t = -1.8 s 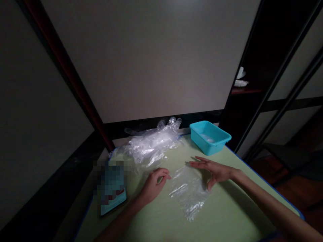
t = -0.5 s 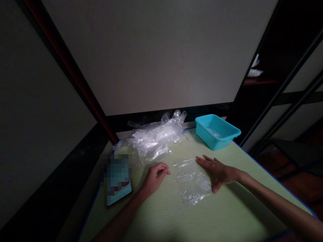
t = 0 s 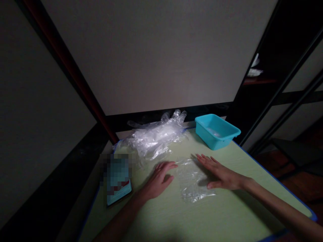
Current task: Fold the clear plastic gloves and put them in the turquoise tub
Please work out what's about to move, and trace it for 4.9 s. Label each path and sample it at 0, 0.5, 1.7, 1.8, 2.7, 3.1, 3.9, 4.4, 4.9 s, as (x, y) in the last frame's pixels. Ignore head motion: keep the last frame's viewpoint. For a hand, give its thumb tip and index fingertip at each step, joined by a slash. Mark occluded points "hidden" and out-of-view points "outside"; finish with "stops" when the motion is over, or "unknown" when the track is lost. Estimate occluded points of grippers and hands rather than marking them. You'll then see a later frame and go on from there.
left hand: (171, 177)/(177, 167) (173, 181)/(180, 168) (172, 182)/(182, 176) (172, 183)/(182, 176) (175, 185)/(182, 170) (175, 185)/(182, 169) (174, 186)/(183, 174) stops
right hand: (208, 188)/(199, 158) (204, 188)/(196, 163) (219, 198)/(213, 199) (220, 198)/(212, 197) (223, 196)/(213, 192) (222, 196)/(215, 192) (220, 196)/(218, 197) stops

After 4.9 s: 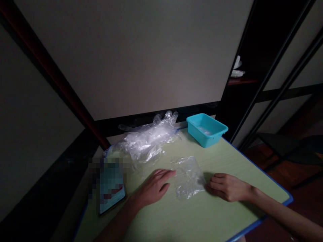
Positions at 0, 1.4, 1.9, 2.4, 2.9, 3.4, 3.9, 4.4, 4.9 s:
clear plastic glove: (189, 177) (187, 175) (186, 169) (186, 164) (186, 164) (185, 164) (185, 166) (181, 165) (180, 164)
left hand: (167, 185)/(177, 174) (166, 186)/(176, 175) (169, 182)/(168, 159) (173, 174)/(168, 153) (174, 170)/(168, 154) (173, 170)/(167, 154) (169, 168)/(165, 152) (195, 187)/(196, 167) (201, 191)/(198, 168)
right hand: (212, 191)/(209, 193) (205, 178)/(198, 175) (200, 164)/(201, 169) (197, 160)/(197, 162) (199, 161)/(195, 157) (196, 166)/(192, 159) (202, 169)/(195, 162) (207, 179)/(199, 172) (204, 179)/(197, 169)

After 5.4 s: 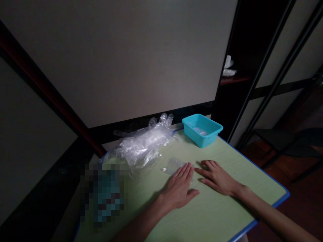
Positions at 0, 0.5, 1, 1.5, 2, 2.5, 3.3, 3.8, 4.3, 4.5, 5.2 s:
clear plastic glove: (178, 167) (178, 168) (178, 168) (177, 167) (177, 167) (177, 167) (177, 168) (178, 174) stops
right hand: (202, 182)/(194, 170) (202, 182)/(194, 170) (203, 185)/(195, 176) (203, 190)/(193, 181) (202, 188)/(192, 184) (202, 177)/(195, 170) (200, 181)/(192, 167) (200, 190)/(193, 178) (195, 175)/(186, 176) (181, 170)/(176, 183) (165, 155)/(165, 168)

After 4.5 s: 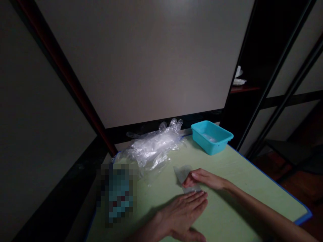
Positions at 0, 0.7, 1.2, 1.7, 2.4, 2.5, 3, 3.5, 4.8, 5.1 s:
left hand: outside/(210, 202) (202, 224)/(210, 203) outside/(210, 203) outside/(210, 207) (202, 228)/(210, 204) (204, 235)/(210, 203) outside/(209, 203) outside/(210, 203) (192, 216)/(196, 201) (192, 212)/(195, 200)
right hand: (193, 175)/(187, 187) (175, 159)/(174, 171) (182, 160)/(175, 161) (198, 210)/(180, 192) (184, 180)/(173, 169) (182, 176)/(172, 166) (196, 172)/(186, 166) (197, 182)/(187, 177) (199, 181)/(189, 176) (206, 190)/(201, 189)

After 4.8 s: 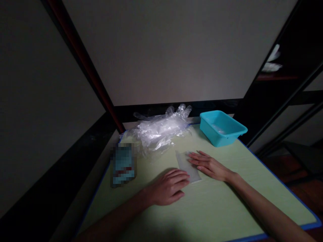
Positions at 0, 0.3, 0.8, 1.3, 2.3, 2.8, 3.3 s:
left hand: (185, 197)/(191, 185) (185, 193)/(191, 184) (185, 193)/(191, 184) (185, 193)/(189, 187) (183, 190)/(189, 182) (184, 177)/(186, 179) (182, 170)/(183, 173)
right hand: (198, 169)/(188, 162) (203, 178)/(198, 176) (202, 181)/(205, 184) (201, 178)/(206, 182) (200, 178)/(195, 178) (200, 176)/(196, 175) (196, 166)/(197, 169)

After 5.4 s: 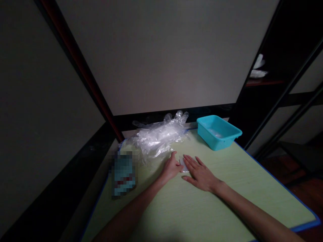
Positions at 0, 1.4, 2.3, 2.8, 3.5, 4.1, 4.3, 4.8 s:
clear plastic glove: (184, 165) (187, 167) (187, 165) (190, 166) (190, 167) (193, 160) (190, 159) (189, 157)
left hand: (181, 166)/(177, 152) (192, 183)/(188, 164) (184, 177)/(182, 153) (183, 169)/(180, 152) (183, 161)/(183, 163) (187, 165)/(184, 169) (187, 164)/(183, 167) (185, 163)/(183, 167)
right hand: (184, 179)/(182, 160) (187, 182)/(185, 161) (193, 173)/(191, 173) (193, 163)/(192, 164) (193, 163)/(191, 160) (197, 157)/(194, 146) (194, 161)/(191, 149) (191, 165)/(188, 160)

